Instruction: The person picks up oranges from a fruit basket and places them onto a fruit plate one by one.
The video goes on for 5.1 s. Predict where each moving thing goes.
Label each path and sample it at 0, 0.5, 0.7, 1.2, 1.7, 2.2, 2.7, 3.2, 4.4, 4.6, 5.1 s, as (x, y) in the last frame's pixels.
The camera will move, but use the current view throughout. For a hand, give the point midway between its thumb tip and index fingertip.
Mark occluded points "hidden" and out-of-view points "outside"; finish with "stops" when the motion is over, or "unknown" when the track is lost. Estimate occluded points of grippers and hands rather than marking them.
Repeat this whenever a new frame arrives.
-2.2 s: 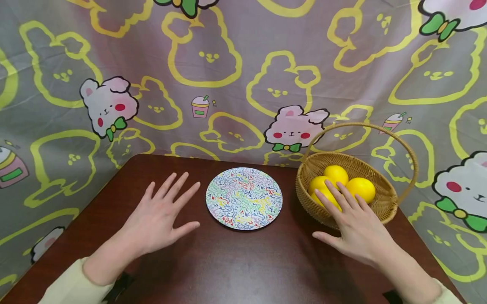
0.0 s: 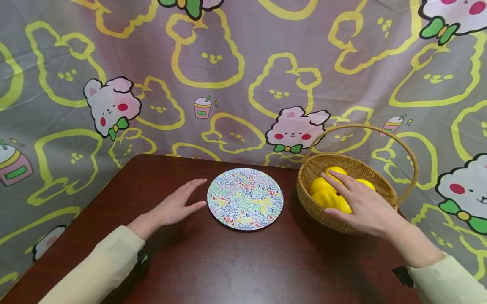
right hand: (324, 193) (328, 191) (329, 191) (331, 188) (333, 185) (334, 183) (335, 179) (331, 182) (323, 197) (322, 198) (320, 200)

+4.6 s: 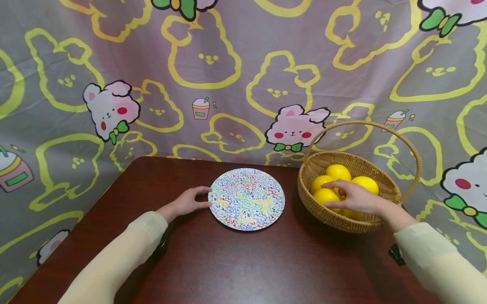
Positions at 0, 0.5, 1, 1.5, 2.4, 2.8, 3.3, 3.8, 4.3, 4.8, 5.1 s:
yellow-orange citrus fruit: (326, 200) (326, 200) (326, 200) (328, 197) (334, 186) (332, 180) (321, 177) (304, 176) (282, 180) (259, 181) (251, 182)
right hand: (324, 196) (321, 199) (322, 200) (324, 196) (329, 183) (327, 177) (316, 172) (300, 172) (278, 177) (254, 180) (247, 181)

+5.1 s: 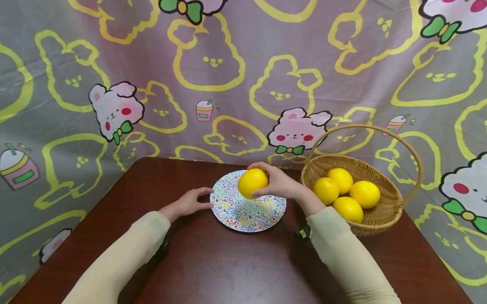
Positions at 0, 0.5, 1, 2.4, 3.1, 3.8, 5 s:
yellow-orange citrus fruit: (253, 183) (247, 181) (243, 178) (249, 179) (251, 175) stops
right hand: (249, 183) (243, 180) (240, 175) (248, 175) (252, 173) (254, 169) (253, 158)

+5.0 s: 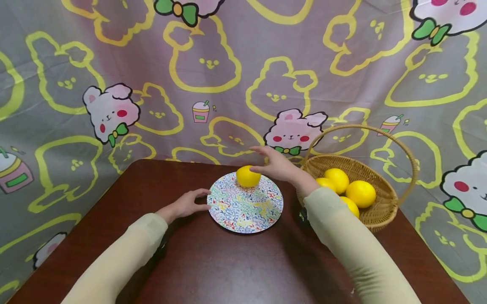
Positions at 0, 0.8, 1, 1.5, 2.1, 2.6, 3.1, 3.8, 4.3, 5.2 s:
right hand: (250, 159) (283, 160) (298, 160) (314, 166) (320, 170) (319, 177) (319, 185) (314, 191) (313, 193) (319, 176)

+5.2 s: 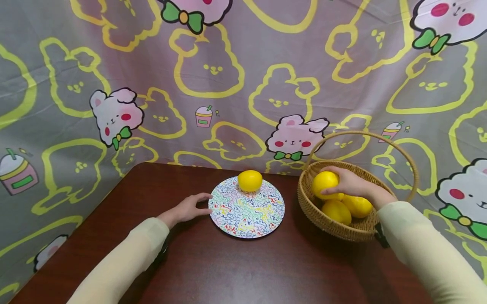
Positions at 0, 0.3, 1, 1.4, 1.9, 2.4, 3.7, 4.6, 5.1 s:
yellow-orange citrus fruit: (325, 185) (328, 178) (323, 177) (313, 175) (290, 180) (275, 184) (241, 190) (233, 194) (232, 195)
right hand: (321, 181) (323, 174) (320, 172) (309, 171) (287, 176) (271, 181) (238, 188) (229, 192) (230, 191)

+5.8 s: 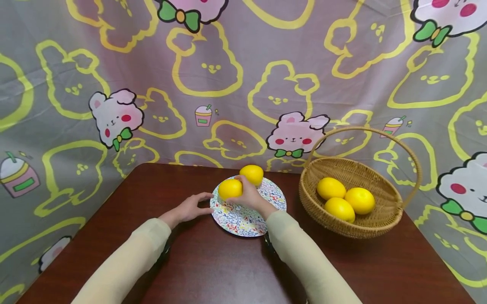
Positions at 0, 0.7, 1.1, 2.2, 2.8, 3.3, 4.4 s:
right hand: (230, 189) (231, 187) (233, 186) (240, 183) (241, 185) (249, 190) (301, 177)

